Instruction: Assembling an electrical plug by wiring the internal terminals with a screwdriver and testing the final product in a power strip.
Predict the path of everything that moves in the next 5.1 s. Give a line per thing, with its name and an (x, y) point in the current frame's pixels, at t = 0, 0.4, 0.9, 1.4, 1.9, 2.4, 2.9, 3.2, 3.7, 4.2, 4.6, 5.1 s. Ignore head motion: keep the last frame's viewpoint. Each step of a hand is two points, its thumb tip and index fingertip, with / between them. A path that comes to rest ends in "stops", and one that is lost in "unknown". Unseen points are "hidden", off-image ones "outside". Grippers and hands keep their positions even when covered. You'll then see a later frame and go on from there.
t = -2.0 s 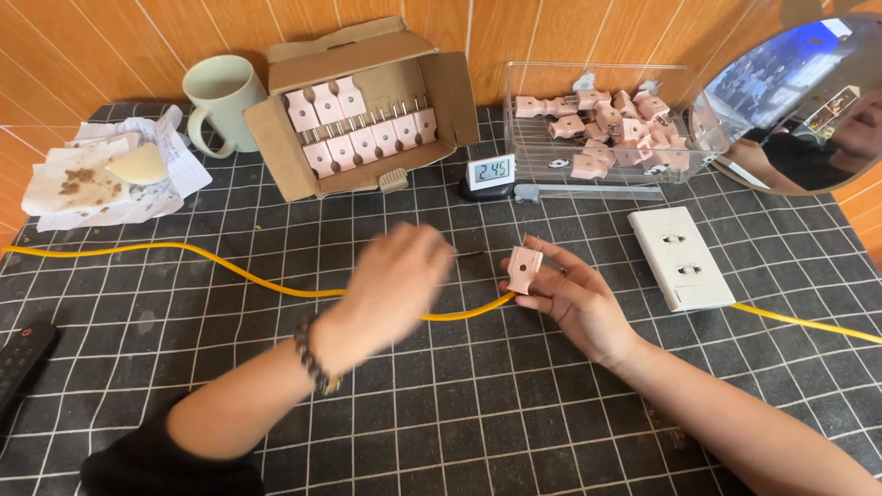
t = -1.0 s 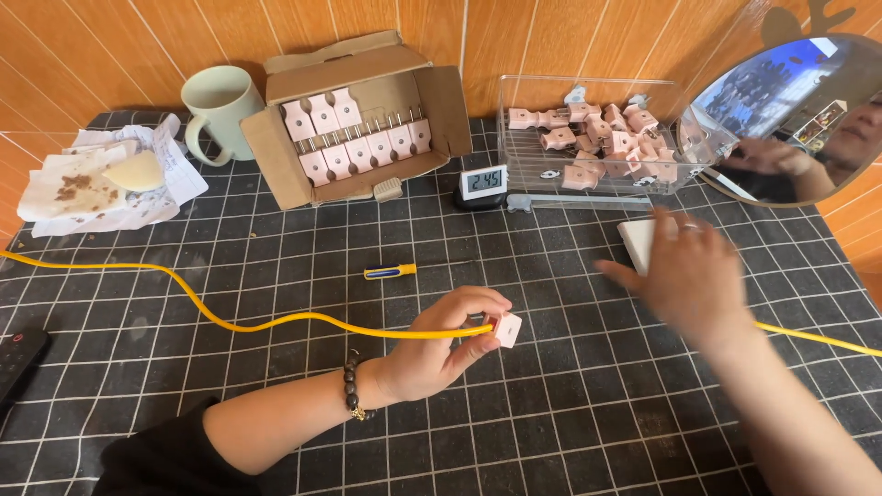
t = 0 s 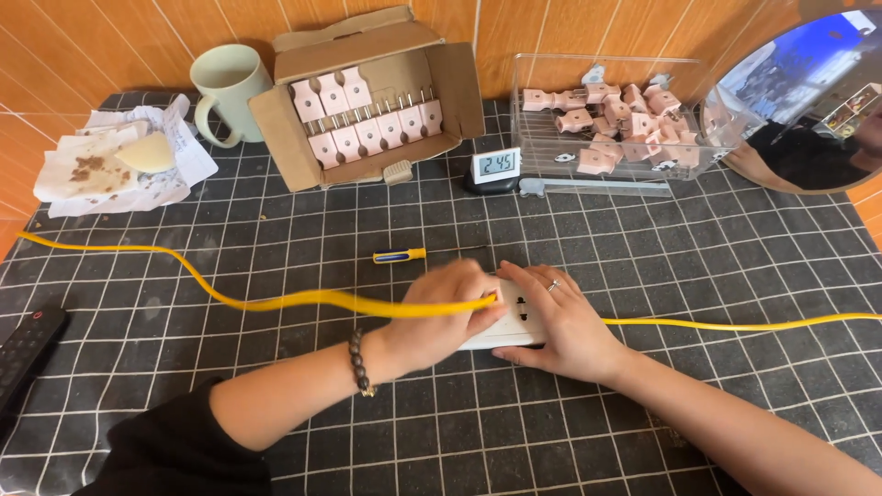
left hand: (500, 312)/(494, 294) (486, 341)/(484, 293) (478, 347)/(483, 265) (476, 348)/(484, 272) (477, 350)/(482, 273) (480, 350)/(485, 278) (479, 348)/(481, 268) (478, 347)/(480, 268) (480, 347)/(485, 275) (478, 347)/(485, 270) (477, 347)/(479, 265) (478, 350)/(481, 263)
right hand: (500, 354)/(504, 271) (516, 350)/(507, 273) (518, 351)/(529, 256) (516, 350)/(513, 274) (515, 350)/(507, 280) (514, 350)/(506, 281) (514, 349)/(518, 267) (516, 351)/(515, 269) (517, 349)/(526, 258) (515, 350)/(508, 278) (517, 349)/(510, 272) (517, 351)/(526, 256)

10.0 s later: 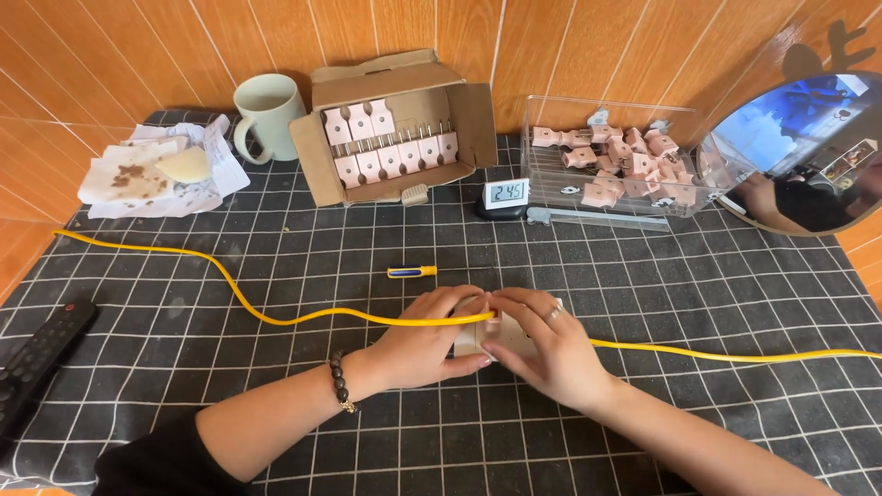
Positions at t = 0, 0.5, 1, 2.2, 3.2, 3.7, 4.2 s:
pink plug with yellow cable: (492, 320) (537, 307) (535, 320) stops
right hand: (488, 346)/(492, 306) (515, 325)/(521, 295) (518, 342)/(524, 300) (526, 377)/(537, 293) unknown

